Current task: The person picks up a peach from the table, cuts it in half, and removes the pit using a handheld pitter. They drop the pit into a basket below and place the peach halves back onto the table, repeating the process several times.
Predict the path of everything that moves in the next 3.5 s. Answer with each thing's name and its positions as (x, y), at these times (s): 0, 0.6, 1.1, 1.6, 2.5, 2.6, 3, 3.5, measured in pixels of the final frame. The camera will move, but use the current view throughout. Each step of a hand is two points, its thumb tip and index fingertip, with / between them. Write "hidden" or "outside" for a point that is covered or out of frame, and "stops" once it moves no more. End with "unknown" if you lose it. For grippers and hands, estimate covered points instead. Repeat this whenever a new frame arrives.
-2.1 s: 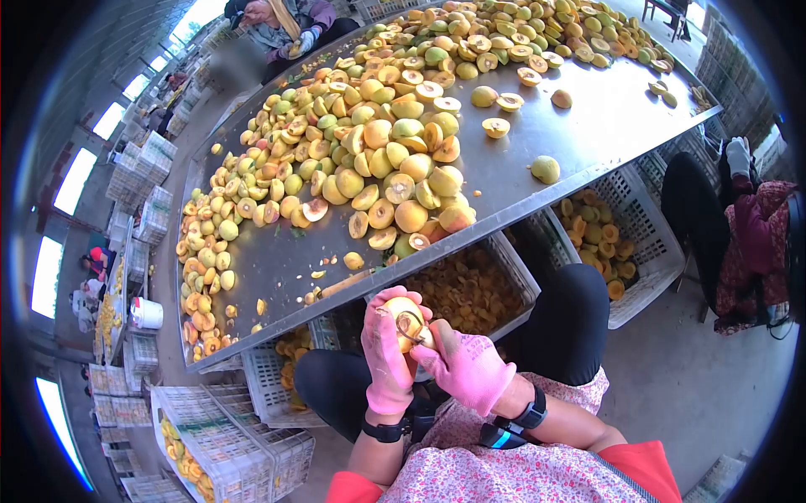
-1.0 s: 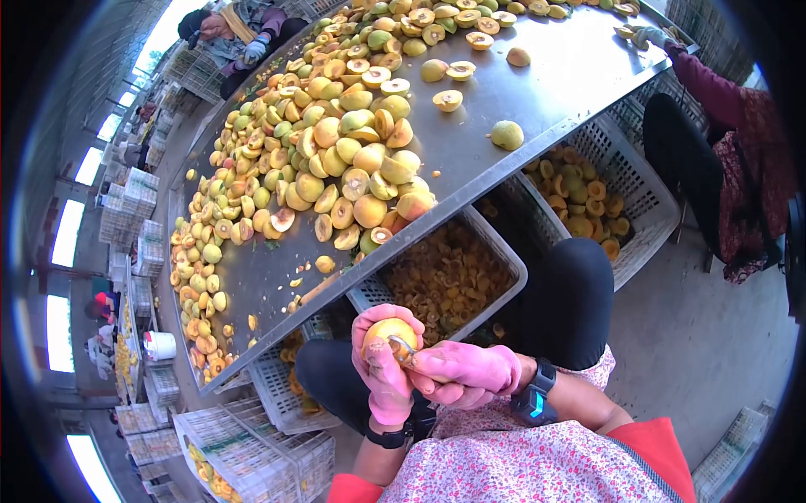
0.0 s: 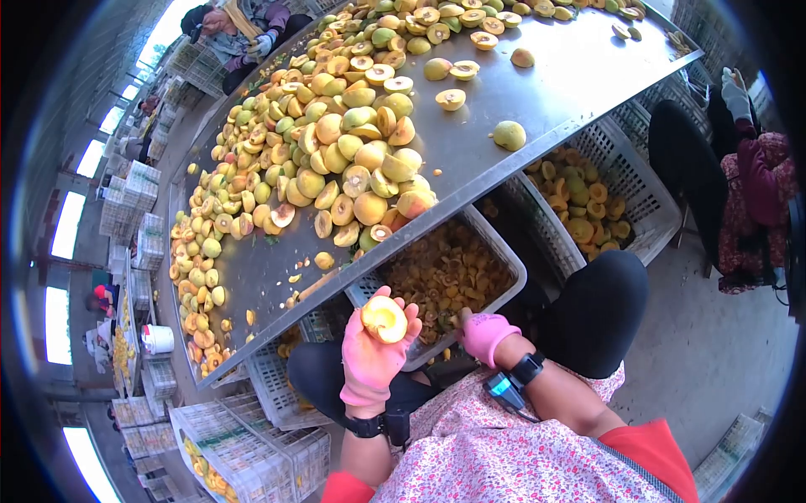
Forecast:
wooden-handled loop pitter: (461, 319) (411, 321) (416, 332) (452, 311) (427, 311) (415, 301) (367, 289) (362, 294)
yellow peach half: (384, 319) (380, 315) (384, 307) (259, 334) hidden hidden hidden hidden
yellow peach half: (322, 224) (322, 224) (322, 224) (322, 224) (310, 234) (321, 246) (350, 284) (345, 286)
left hand: (350, 304)/(388, 290) (376, 327)/(383, 290) (378, 332)/(386, 280) (238, 357)/(241, 300) (315, 222)/(322, 220) (324, 232)/(335, 226) (307, 257)/(364, 267) (304, 262)/(357, 275)
right hand: (446, 326)/(461, 321) (413, 330)/(421, 351) (413, 344)/(432, 346) (448, 324)/(462, 316) (421, 325)/(434, 317) (411, 318)/(425, 312) (360, 308)/(384, 300) (356, 315)/(377, 306)

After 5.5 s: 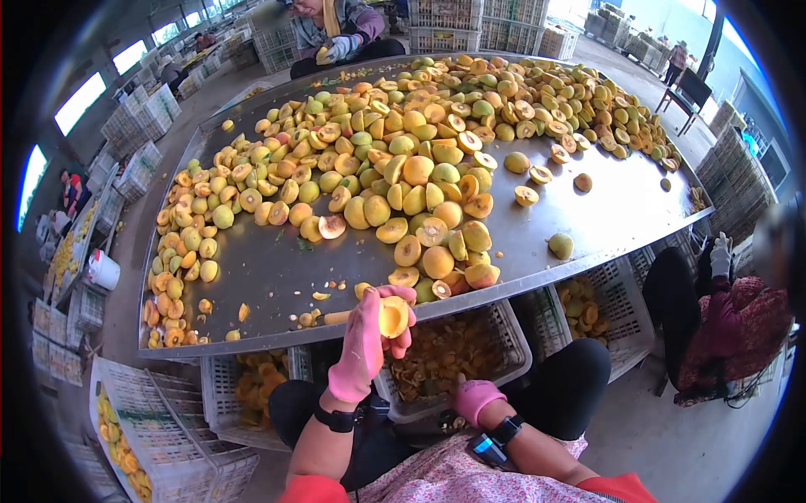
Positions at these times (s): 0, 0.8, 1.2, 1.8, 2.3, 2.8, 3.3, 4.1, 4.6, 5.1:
wooden-handled loop pitter: (460, 382) (463, 380) (452, 335) (436, 343) (466, 381) (466, 385) (443, 397) (423, 339) (425, 348) (432, 350)
yellow peach half: (403, 277) (402, 283) (428, 311) (429, 326) (382, 329) hidden hidden hidden hidden hidden
yellow peach half: (407, 250) (407, 250) (407, 250) (407, 250) (407, 250) (407, 250) (397, 269) (414, 321) (418, 331) (426, 325)
left hand: (362, 286)/(406, 299) (428, 282)/(408, 278) (427, 276)/(446, 294) (420, 293)/(442, 311) (376, 303)/(389, 316) (382, 266)/(400, 232) (408, 276)/(401, 254) (393, 294)/(421, 296) (399, 301)/(420, 308) (402, 309)/(428, 311)
right hand: (442, 389)/(451, 386) (458, 390)/(466, 385) (449, 354)/(459, 346) (432, 350)/(425, 361) (468, 371)/(454, 398) (456, 392)/(468, 390) (440, 411)/(451, 407) (417, 353)/(432, 349) (419, 360)/(436, 359) (428, 353)/(423, 366)

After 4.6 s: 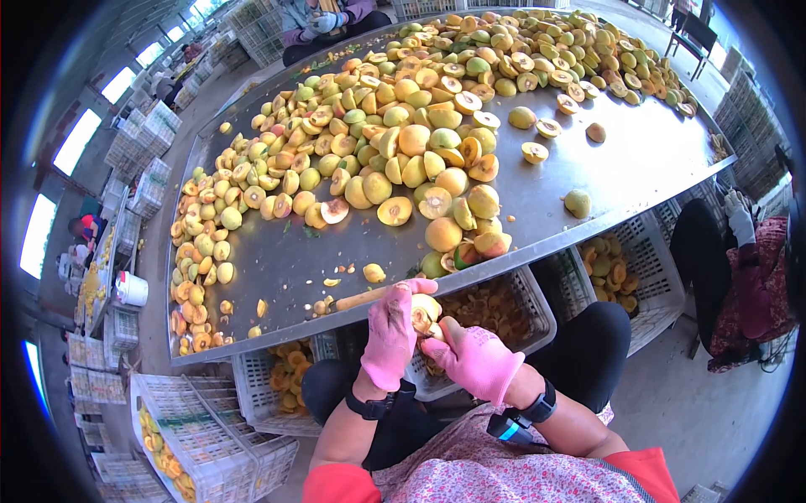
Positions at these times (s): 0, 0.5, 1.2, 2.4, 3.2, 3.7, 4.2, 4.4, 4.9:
wooden-handled loop pitter: (432, 329) (437, 332) (433, 351) (470, 359) (488, 353) (487, 323) (438, 306) (440, 307) (460, 315)
yellow peach half: (443, 234) (443, 234) (443, 234) (443, 234) (443, 234) (423, 259) (419, 289) (421, 292) (440, 299)
left hand: (396, 285)/(425, 287) (400, 293)/(430, 291) (400, 283)/(434, 305) (464, 296)/(467, 310) (424, 262)/(421, 226) (413, 230)/(442, 236) (395, 255)/(440, 267) (394, 259)/(439, 270) (436, 272)/(462, 278)
right hand: (426, 343)/(446, 339) (431, 337)/(431, 349) (441, 339)/(439, 369) (477, 346)/(463, 374) (485, 364)/(496, 360) (483, 338)/(490, 337) (433, 321)/(445, 318) (433, 323)/(445, 322) (458, 326)/(462, 330)

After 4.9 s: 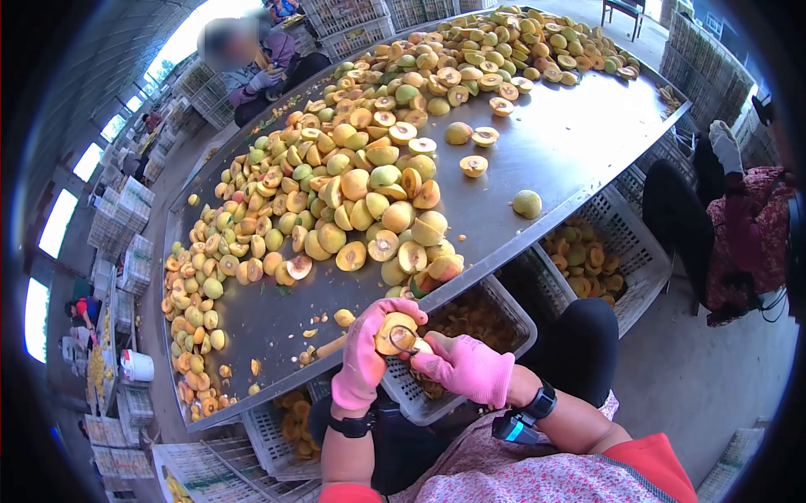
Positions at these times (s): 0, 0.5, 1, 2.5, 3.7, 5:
wooden-handled loop pitter: (417, 345) (417, 336) (417, 340) (466, 369) (433, 408) (421, 413)
yellow peach half: (351, 255) (351, 255) (351, 255) (351, 255) (413, 404) (397, 409)
left hand: (379, 312)/(409, 311) (377, 297)/(399, 300) (390, 306)/(406, 301) (245, 379)/(244, 375) (376, 387)/(418, 381) (362, 395)/(402, 390)
right hand: (414, 356)/(425, 357) (411, 349)/(423, 356) (411, 349)/(413, 360) (460, 379)/(476, 361) (429, 422)/(445, 406) (418, 425)/(432, 416)

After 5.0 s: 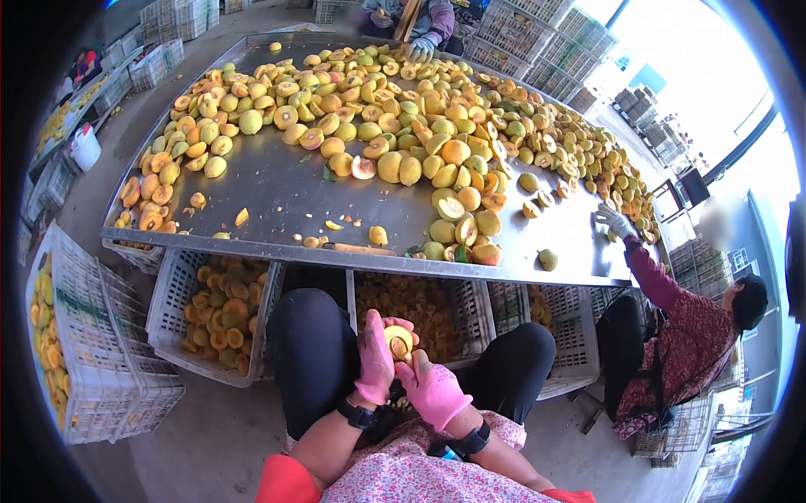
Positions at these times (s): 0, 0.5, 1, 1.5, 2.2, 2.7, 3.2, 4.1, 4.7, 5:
wooden-handled loop pitter: (407, 358) (414, 365) (412, 377) (462, 344) (464, 332) (446, 339) (441, 335) (438, 339) (435, 341) (433, 344)
yellow peach half: (397, 341) (406, 351) (415, 353) (388, 305) hidden hidden hidden hidden hidden hidden
yellow peach half: (450, 207) (450, 207) (450, 207) (450, 207) (451, 206) (443, 316) (447, 321) (446, 325) (443, 328) (441, 331)
left hand: (370, 310)/(404, 327) (383, 308)/(421, 340) (399, 308)/(427, 344) (395, 295)/(392, 283) (458, 216)/(442, 197) (441, 292)/(449, 293) (437, 293)/(448, 302) (443, 294)/(450, 311) (433, 293)/(443, 313) (436, 296)/(444, 318)
right hand: (399, 368)/(413, 367) (411, 368)/(408, 387) (415, 369)/(411, 395) (476, 335)/(448, 347) (469, 337)/(447, 341) (443, 352)/(447, 349) (433, 344)/(440, 348) (433, 349)/(439, 349) (433, 345)/(427, 355) (429, 351)/(427, 358)

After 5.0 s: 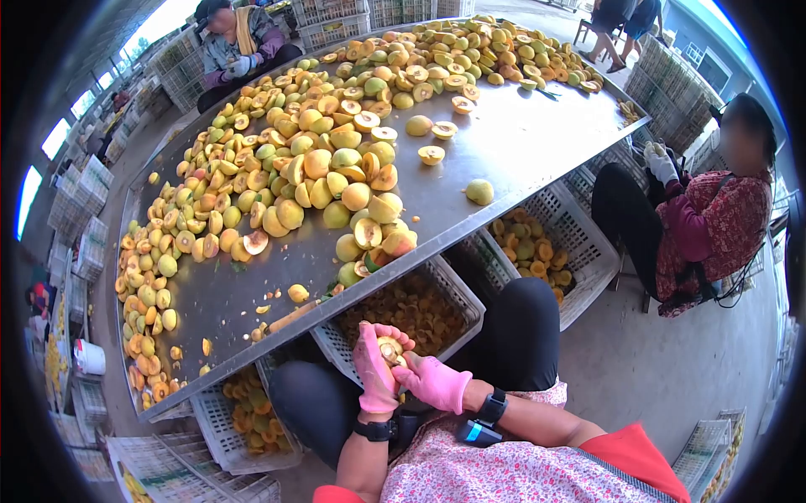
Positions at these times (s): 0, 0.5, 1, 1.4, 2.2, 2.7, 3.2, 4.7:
wooden-handled loop pitter: (398, 360) (399, 365) (397, 371) (401, 375) (425, 356) (423, 354) (408, 337) (407, 340)
red-blushed peach half: (399, 241) (399, 241) (399, 241) (399, 241) (402, 234) (378, 240) (369, 311) (394, 329)
left hand: (363, 324)/(386, 335) (360, 320)/(390, 339) (359, 319)/(384, 355) (353, 324)/(392, 342) (416, 219)/(391, 229) (383, 238)/(381, 225) (330, 292)/(363, 280) (368, 304)/(396, 304)
right hand: (393, 371)/(403, 371) (397, 375)/(406, 375) (398, 373)/(410, 395) (410, 376)/(414, 401) (418, 364)/(428, 358) (419, 365)/(423, 354) (402, 353)/(413, 342) (402, 356)/(418, 345)

